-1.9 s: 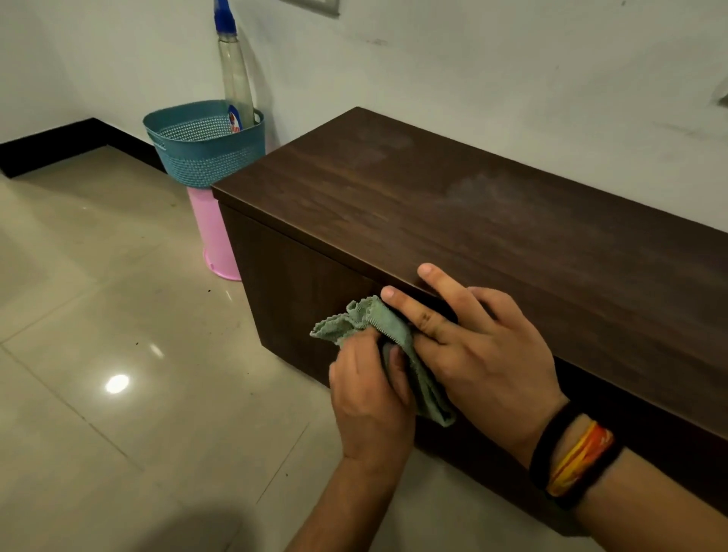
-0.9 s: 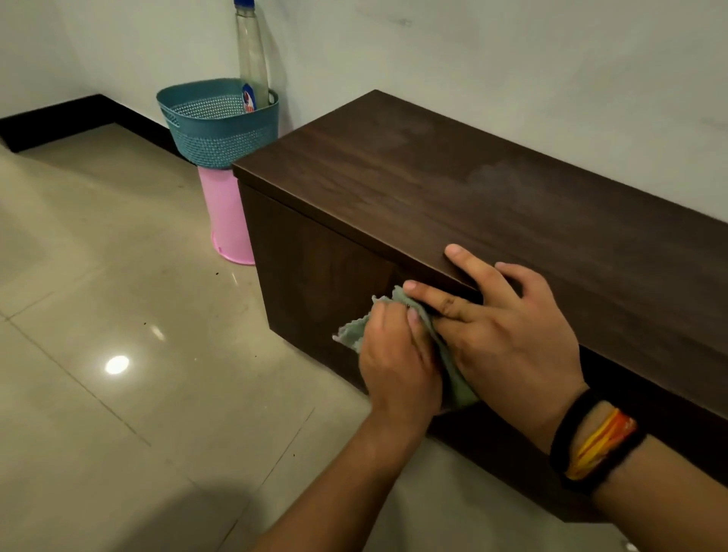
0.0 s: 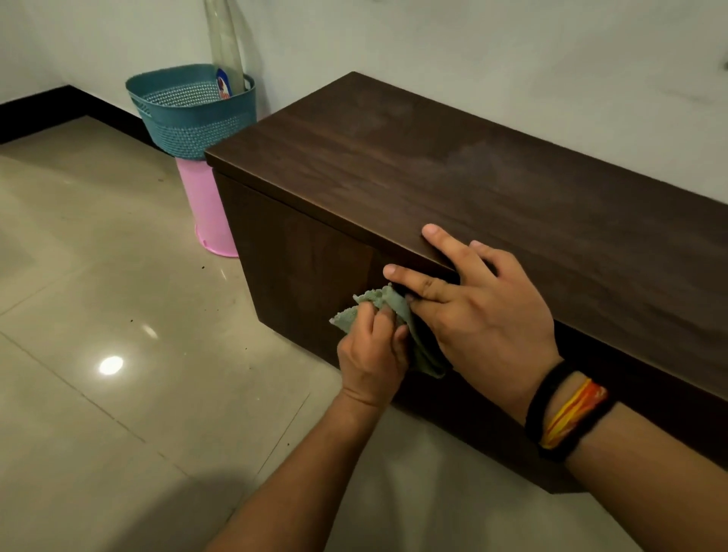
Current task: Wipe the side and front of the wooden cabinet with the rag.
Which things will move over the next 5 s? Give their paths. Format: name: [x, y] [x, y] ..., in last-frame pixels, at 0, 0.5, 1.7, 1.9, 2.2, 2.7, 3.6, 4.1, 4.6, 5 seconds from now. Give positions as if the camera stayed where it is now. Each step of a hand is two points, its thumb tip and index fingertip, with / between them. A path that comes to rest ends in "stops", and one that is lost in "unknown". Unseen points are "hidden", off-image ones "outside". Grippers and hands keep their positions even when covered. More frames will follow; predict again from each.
green rag: [396, 319] [433, 375] [477, 368] [450, 363] [477, 362] [480, 365] [476, 368] [459, 362] [418, 374] [336, 318]
left hand: [396, 312]/[388, 320] [416, 354]/[415, 362] [458, 345]/[457, 363] [444, 369]/[450, 360] [462, 343]/[464, 363] [470, 350]/[471, 363] [458, 348]/[463, 365] [462, 367]/[450, 363] [415, 365]/[406, 367] [291, 303]/[297, 308]
right hand: [416, 310]/[405, 300] [508, 357]/[505, 347] [507, 345]/[496, 335] [502, 355]/[489, 341] [503, 351]/[492, 339] [504, 350]/[495, 336] [506, 358]/[494, 334] [504, 361]/[491, 337] stops

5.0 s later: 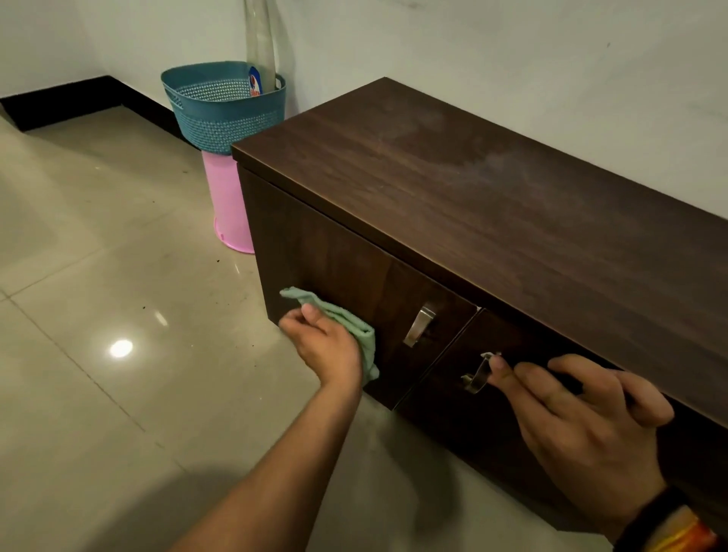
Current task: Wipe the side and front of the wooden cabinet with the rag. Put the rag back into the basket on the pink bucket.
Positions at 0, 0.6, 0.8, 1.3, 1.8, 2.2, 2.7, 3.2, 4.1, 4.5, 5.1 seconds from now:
green rag: [346, 326] [345, 341] [308, 282] [248, 99] [563, 31] outside outside outside outside hidden hidden
left hand: [302, 306]/[307, 312] [302, 322]/[289, 324] [244, 265]/[259, 274] [180, 20]/[207, 22] outside outside outside unknown
right hand: [516, 384]/[509, 356] [524, 386]/[502, 358] [500, 390]/[480, 353] [433, 129]/[421, 147] outside outside outside unknown

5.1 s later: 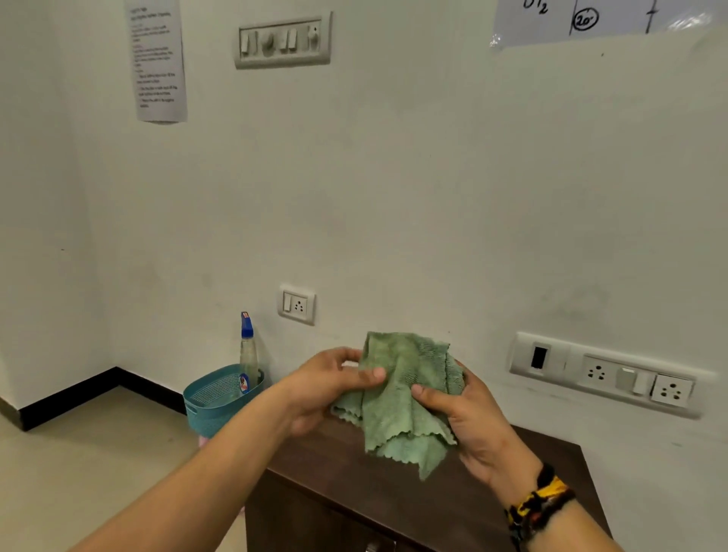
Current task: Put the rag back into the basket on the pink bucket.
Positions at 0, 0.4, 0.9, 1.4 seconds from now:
green rag: [404, 395] [401, 365] [380, 390] [336, 378]
left hand: [387, 377]/[377, 367] [364, 350]/[359, 341] [344, 337]/[357, 328] [326, 349]/[319, 336]
right hand: [409, 396]/[411, 362] [429, 371]/[440, 368] [379, 391]/[381, 363] [348, 373]/[349, 369]

